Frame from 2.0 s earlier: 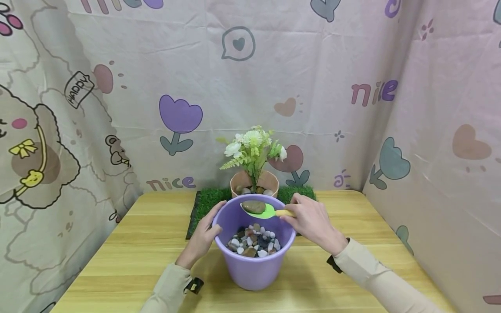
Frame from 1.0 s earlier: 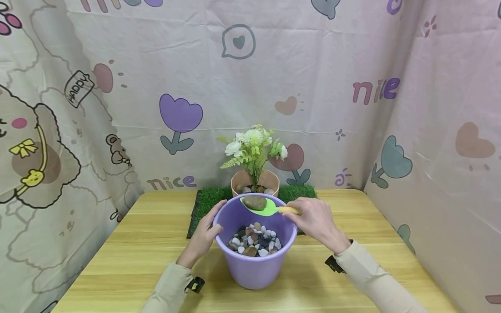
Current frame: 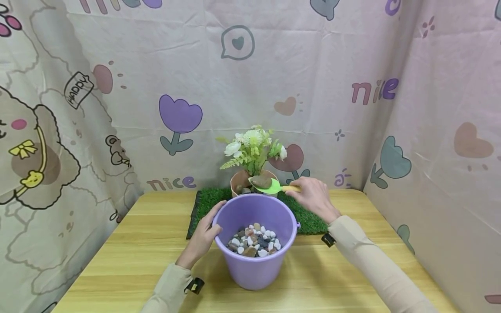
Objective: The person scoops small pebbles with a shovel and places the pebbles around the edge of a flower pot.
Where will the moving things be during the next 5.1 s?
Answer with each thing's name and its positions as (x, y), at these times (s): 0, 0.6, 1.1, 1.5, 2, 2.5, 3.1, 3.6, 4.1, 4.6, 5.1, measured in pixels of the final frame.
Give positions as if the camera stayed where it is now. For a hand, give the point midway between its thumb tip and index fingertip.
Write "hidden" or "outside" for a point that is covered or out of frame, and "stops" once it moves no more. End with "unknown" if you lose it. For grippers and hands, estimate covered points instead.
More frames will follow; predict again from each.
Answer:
green toy shovel with yellow handle: (278, 188) (274, 189) (271, 187) (273, 185) (271, 179) (270, 180) (273, 180) (269, 188) (269, 199) (266, 215) (267, 232)
right hand: (282, 192) (278, 192) (275, 187) (276, 182) (275, 175) (277, 180) (279, 185) (277, 196) (277, 206) (274, 219) (277, 231)

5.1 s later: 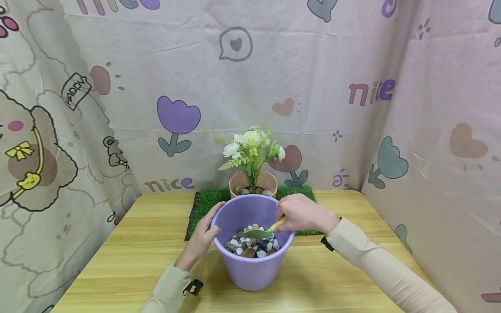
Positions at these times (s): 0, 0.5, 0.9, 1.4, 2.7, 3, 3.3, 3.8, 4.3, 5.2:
green toy shovel with yellow handle: (265, 233) (266, 232) (266, 229) (266, 228) (268, 232) (267, 230) (268, 227) (273, 224) (273, 233) (267, 230)

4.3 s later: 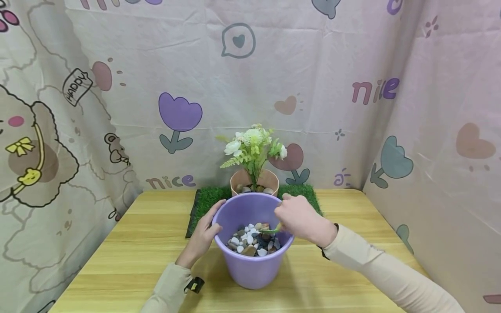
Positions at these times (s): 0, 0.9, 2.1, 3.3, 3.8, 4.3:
green toy shovel with yellow handle: (274, 231) (268, 229) (259, 233) (271, 231) (272, 234) (263, 228)
right hand: (280, 227) (275, 227) (262, 234) (277, 232) (276, 234) (267, 230)

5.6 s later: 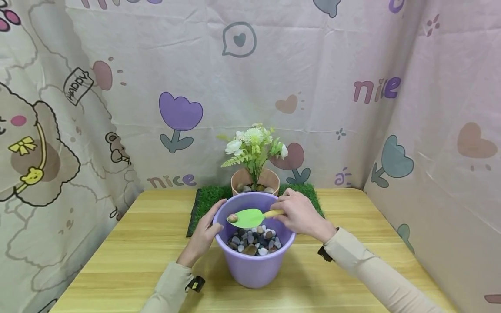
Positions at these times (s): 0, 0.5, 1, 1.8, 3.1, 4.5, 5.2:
green toy shovel with yellow handle: (259, 217) (259, 216) (262, 214) (277, 200) (283, 184) (272, 229) (276, 244)
small pinkish pebble: (233, 218) (233, 216) (237, 213) (253, 197) hidden hidden hidden
right hand: (267, 217) (266, 216) (271, 215) (286, 203) (290, 187) (279, 227) (279, 241)

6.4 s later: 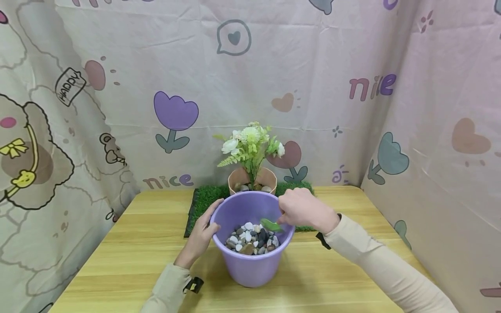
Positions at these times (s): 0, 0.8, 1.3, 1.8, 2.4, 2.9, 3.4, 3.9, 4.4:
green toy shovel with yellow handle: (278, 225) (271, 218) (265, 212) (265, 212) (265, 211) (265, 209) (267, 204) (275, 187) (271, 186)
small tan pebble: hidden (252, 216) (240, 207) (239, 206) (239, 203) (249, 204) (254, 201) (264, 184) (259, 185)
right hand: (279, 223) (275, 223) (273, 216) (272, 217) (274, 215) (274, 215) (276, 210) (281, 192) (273, 189)

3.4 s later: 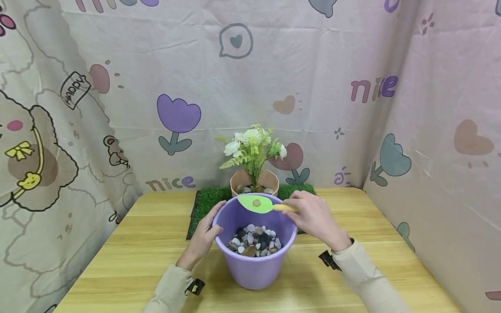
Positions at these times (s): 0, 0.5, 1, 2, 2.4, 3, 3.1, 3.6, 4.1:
green toy shovel with yellow handle: (269, 206) (277, 189) (273, 188) (275, 187) (277, 186) (296, 189) (300, 191) (324, 205) (339, 215)
small tan pebble: (257, 203) (266, 186) (261, 187) hidden hidden hidden hidden hidden hidden
right hand: (278, 212) (283, 194) (275, 191) (280, 191) (284, 192) (303, 202) (307, 203) (329, 215) (344, 227)

